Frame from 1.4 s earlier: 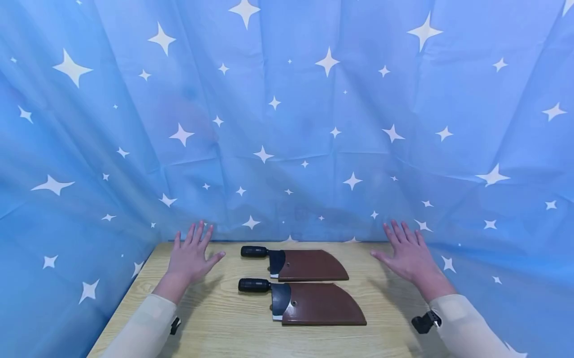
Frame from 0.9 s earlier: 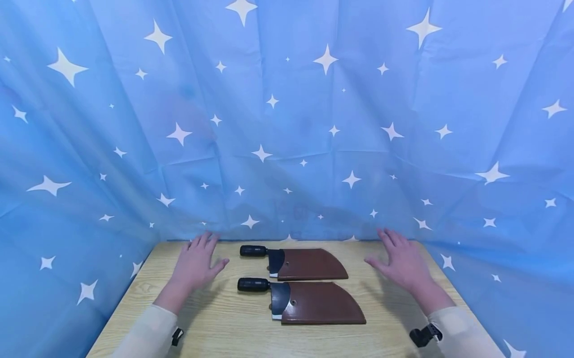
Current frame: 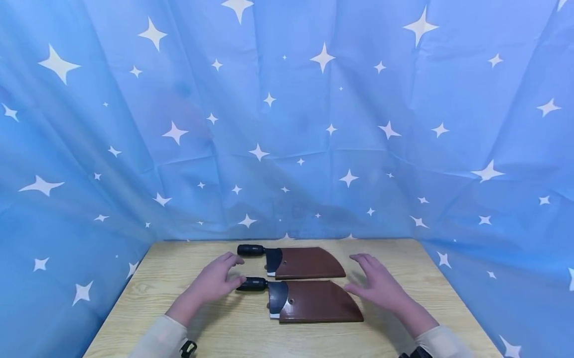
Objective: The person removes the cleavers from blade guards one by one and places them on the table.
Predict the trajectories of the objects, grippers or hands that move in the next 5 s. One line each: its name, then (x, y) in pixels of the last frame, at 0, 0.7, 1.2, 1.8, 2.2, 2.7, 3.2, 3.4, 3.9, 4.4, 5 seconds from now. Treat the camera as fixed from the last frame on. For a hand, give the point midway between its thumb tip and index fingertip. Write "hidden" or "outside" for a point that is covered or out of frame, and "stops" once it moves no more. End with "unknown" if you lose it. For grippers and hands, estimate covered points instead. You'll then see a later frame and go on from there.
black-handled cleaver: (278, 295) (278, 295) (278, 295) (277, 296) (277, 295) (277, 291) (276, 286) stops
brown leather blade guard: (318, 302) (318, 302) (314, 302) (313, 303) (312, 302) (312, 298) stops
left hand: (252, 271) (263, 280) (265, 282) (268, 287) (268, 287) (268, 285) (269, 279) stops
right hand: (354, 272) (336, 292) (324, 301) (320, 302) (320, 301) (321, 297) stops

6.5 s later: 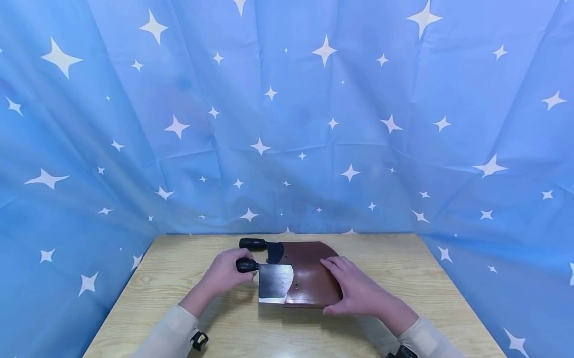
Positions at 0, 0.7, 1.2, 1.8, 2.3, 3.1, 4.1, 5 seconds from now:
brown leather blade guard: (319, 285) (319, 285) (320, 285) (322, 284) (324, 285) (324, 284) (329, 284) (333, 284)
left hand: (260, 271) (260, 269) (259, 270) (257, 270) (255, 270) (254, 268) (250, 269) (247, 268)
right hand: (330, 285) (330, 284) (330, 285) (333, 284) (333, 284) (335, 283) (340, 283) (344, 283)

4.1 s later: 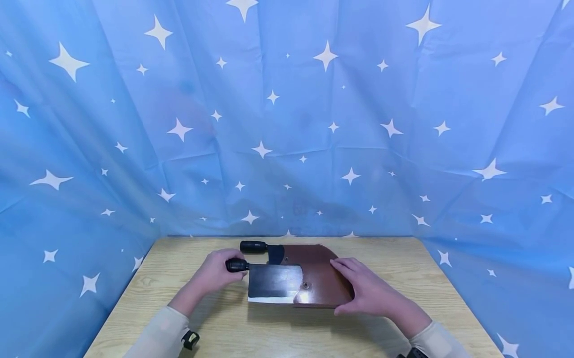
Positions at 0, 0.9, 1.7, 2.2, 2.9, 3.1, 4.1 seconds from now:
black-handled cleaver: (267, 280) (264, 281) (263, 282) (261, 282) (259, 282) (258, 282) (249, 283)
brown leather blade guard: (329, 286) (334, 287) (334, 287) (335, 288) (338, 288) (339, 288) (350, 289)
left hand: (251, 271) (248, 270) (245, 271) (245, 271) (242, 271) (241, 272) (231, 274)
right hand: (340, 285) (344, 286) (345, 286) (345, 287) (348, 288) (349, 287) (362, 289)

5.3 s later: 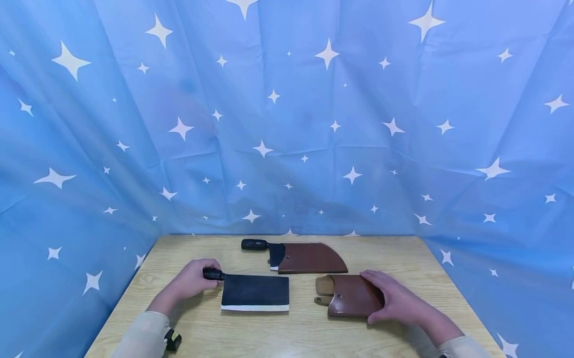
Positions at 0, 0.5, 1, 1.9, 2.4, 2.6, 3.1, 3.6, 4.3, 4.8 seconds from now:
brown leather blade guard: (358, 297) (356, 298) (357, 300) (338, 301) stops
brown leather blade guard: (311, 259) (311, 259) (311, 259) (311, 259) (311, 259) (311, 259) (305, 259) (299, 258) stops
left hand: (226, 281) (227, 284) (227, 284) (245, 255) (261, 244) (266, 243) (274, 243) stops
right hand: (371, 297) (369, 299) (369, 300) (354, 273) (335, 256) (327, 254) (312, 255) (304, 259) stops

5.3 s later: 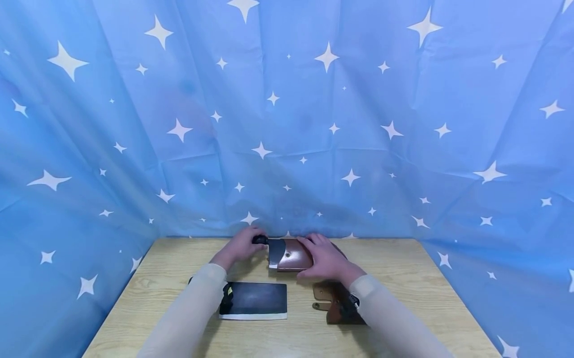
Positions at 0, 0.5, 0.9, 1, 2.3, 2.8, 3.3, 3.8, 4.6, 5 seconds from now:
brown leather blade guard: (301, 256) (302, 255) (302, 254) (302, 254) (303, 254) (304, 258) (311, 256) stops
left hand: (274, 244) (273, 241) (273, 241) (274, 241) (275, 240) (274, 242) (262, 241) stops
right hand: (305, 257) (306, 255) (306, 255) (306, 255) (307, 255) (309, 259) (317, 258) stops

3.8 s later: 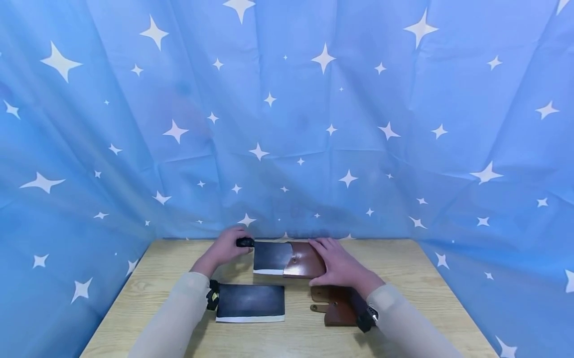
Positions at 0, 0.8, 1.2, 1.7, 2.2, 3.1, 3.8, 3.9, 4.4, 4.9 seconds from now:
black-handled cleaver: (270, 256) (269, 256) (269, 256) (268, 255) (265, 254) (262, 254) (260, 255) (259, 255) (257, 254) (253, 256)
brown leather blade guard: (310, 261) (312, 260) (312, 261) (315, 259) (316, 258) (320, 257) (323, 257) (324, 257) (325, 256) (330, 257)
left hand: (260, 246) (258, 246) (257, 245) (256, 245) (253, 244) (250, 245) (247, 246) (247, 246) (244, 245) (240, 246)
right hand: (316, 262) (318, 261) (317, 261) (320, 259) (321, 258) (327, 257) (329, 257) (329, 257) (332, 256) (336, 256)

